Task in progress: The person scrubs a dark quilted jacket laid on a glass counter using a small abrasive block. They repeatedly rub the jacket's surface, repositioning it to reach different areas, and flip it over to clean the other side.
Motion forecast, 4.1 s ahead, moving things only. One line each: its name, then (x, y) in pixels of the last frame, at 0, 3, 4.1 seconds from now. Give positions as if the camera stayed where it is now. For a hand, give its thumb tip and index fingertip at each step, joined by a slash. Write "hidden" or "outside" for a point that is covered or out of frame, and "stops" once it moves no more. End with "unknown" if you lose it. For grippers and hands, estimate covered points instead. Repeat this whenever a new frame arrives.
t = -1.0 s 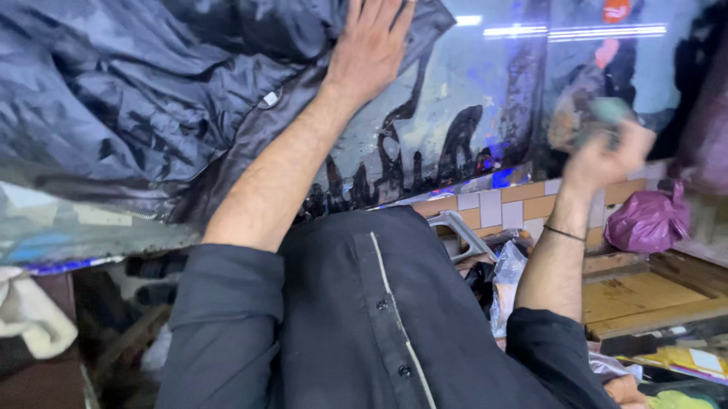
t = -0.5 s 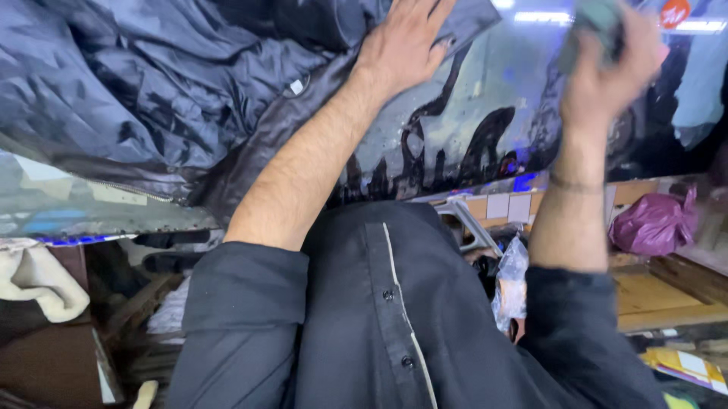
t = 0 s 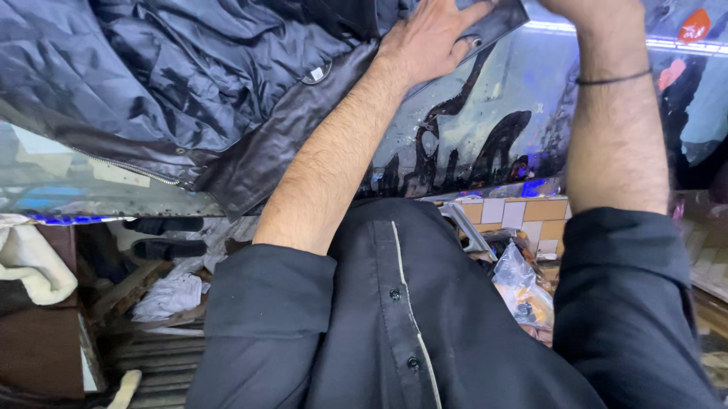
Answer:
dark leather jacket with quilted lining: (199, 85) (220, 56) (251, 84)
green and orange abrasive block: hidden (431, 100) (421, 122)
left hand: (464, 49)/(485, 8) (307, 215)/(314, 182) (309, 203)/(316, 182)
right hand: (543, 30)/(555, 13) (457, 93)/(459, 85) (415, 142)/(404, 131)

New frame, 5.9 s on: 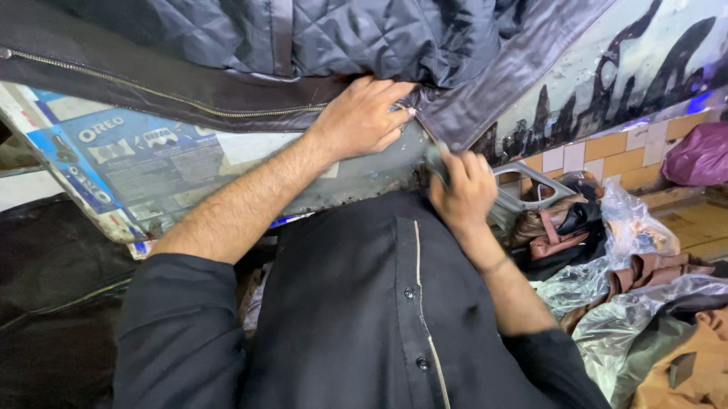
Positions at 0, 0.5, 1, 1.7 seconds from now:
dark leather jacket with quilted lining: (336, 45) (335, 44) (331, 43) (348, 24)
green and orange abrasive block: (438, 161) (453, 168) (442, 165) (485, 156)
right hand: (438, 169)/(442, 149) (448, 174)/(456, 155) (444, 176)/(452, 154) (511, 153)/(505, 148)

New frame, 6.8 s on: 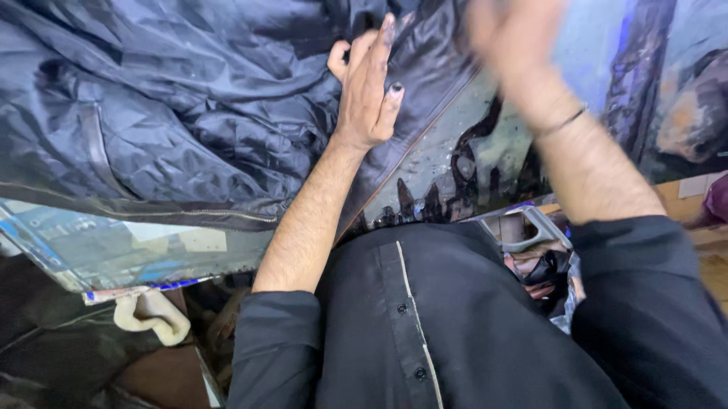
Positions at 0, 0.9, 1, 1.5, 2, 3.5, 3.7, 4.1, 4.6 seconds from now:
dark leather jacket with quilted lining: (216, 102) (216, 119) (223, 117) (240, 102) (248, 90) (234, 104) (231, 109) (234, 126) (247, 143)
green and orange abrasive block: hidden hidden (477, 77) (448, 93) (480, 86) (485, 72) (485, 77) (377, 174) (449, 133)
left hand: (398, 93)/(384, 26) (383, 100)/(396, 59) (383, 92)/(398, 49) (388, 90)/(408, 34) (424, 71)/(434, 15) (420, 93)/(431, 57) (409, 74)/(420, 47) (398, 82)/(404, 56) (345, 164)/(367, 140)

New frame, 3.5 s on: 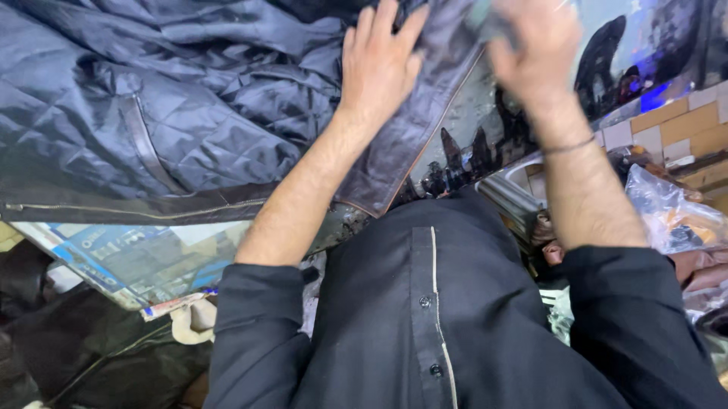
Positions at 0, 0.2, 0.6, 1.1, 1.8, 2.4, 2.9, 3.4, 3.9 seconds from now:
dark leather jacket with quilted lining: (222, 102) (221, 107) (228, 124) (244, 140) (264, 145) (285, 129) (290, 124) (288, 101) (286, 103)
green and orange abrasive block: (487, 17) (487, 23) (383, 151) (454, 95) (434, 58) (428, 109) (412, 182) (451, 144) (468, 122)
left hand: (416, 55)/(422, 11) (401, 36)/(408, 2) (390, 46)/(392, 16) (348, 146)/(365, 117) (367, 132)/(380, 113) (361, 137)/(386, 119) (356, 129)/(384, 113) (373, 147)/(381, 117) (372, 151)/(377, 121)
right hand: (502, 33)/(511, 15) (477, 47)/(476, 43) (423, 139)/(424, 119) (456, 130)/(448, 122) (432, 100)/(423, 89) (422, 144)/(409, 132) (433, 193)/(420, 171) (461, 157)/(448, 145) (481, 135)/(464, 126)

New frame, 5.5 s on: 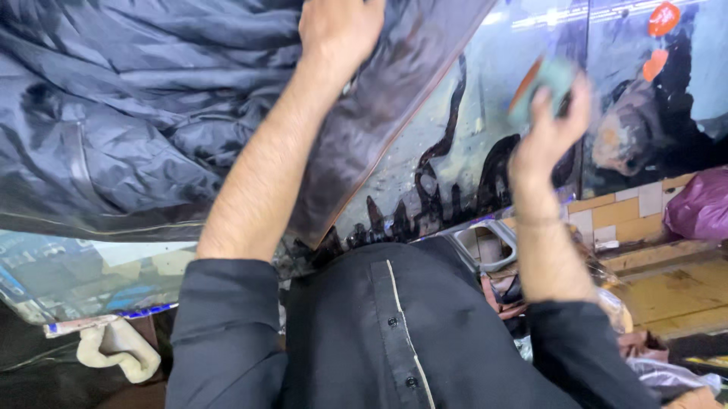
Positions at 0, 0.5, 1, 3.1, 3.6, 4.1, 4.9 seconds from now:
dark leather jacket with quilted lining: (193, 114) (167, 86) (201, 107) (173, 71) (172, 78) (178, 73) (173, 100)
green and orange abrasive block: (541, 91) (520, 129) hidden outside outside outside (469, 11)
left hand: (384, 1)/(346, 3) outside (247, 218)/(240, 188) outside outside outside (355, 65)/(366, 7)
right hand: (538, 87)/(556, 73) (529, 132)/(540, 110) unknown

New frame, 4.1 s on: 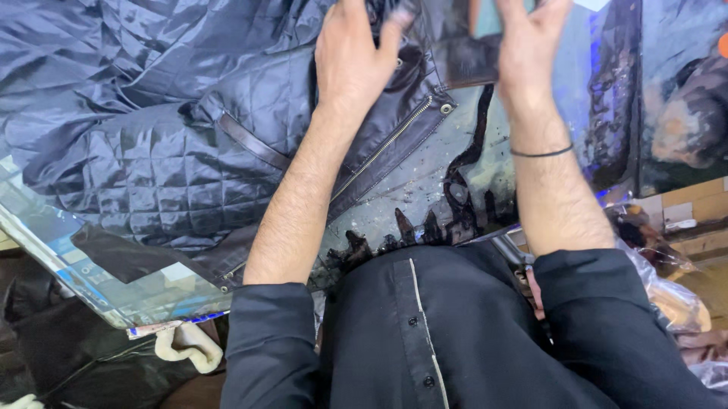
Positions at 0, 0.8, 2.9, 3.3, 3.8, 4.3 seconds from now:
dark leather jacket with quilted lining: (222, 131) (220, 156) (219, 182) (221, 183) (200, 169) (175, 152)
green and orange abrasive block: (491, 17) (494, 35) (444, 61) (440, 99) (425, 90) (430, 95)
left hand: (396, 20)/(363, 8) (382, 98)/(390, 46) (359, 79)/(361, 59) (364, 86)/(378, 64) unknown
right hand: outside (497, 25)/outside (432, 54)/(442, 38) (434, 106)/(440, 91) (407, 98)/(410, 84) (422, 117)/(420, 100)

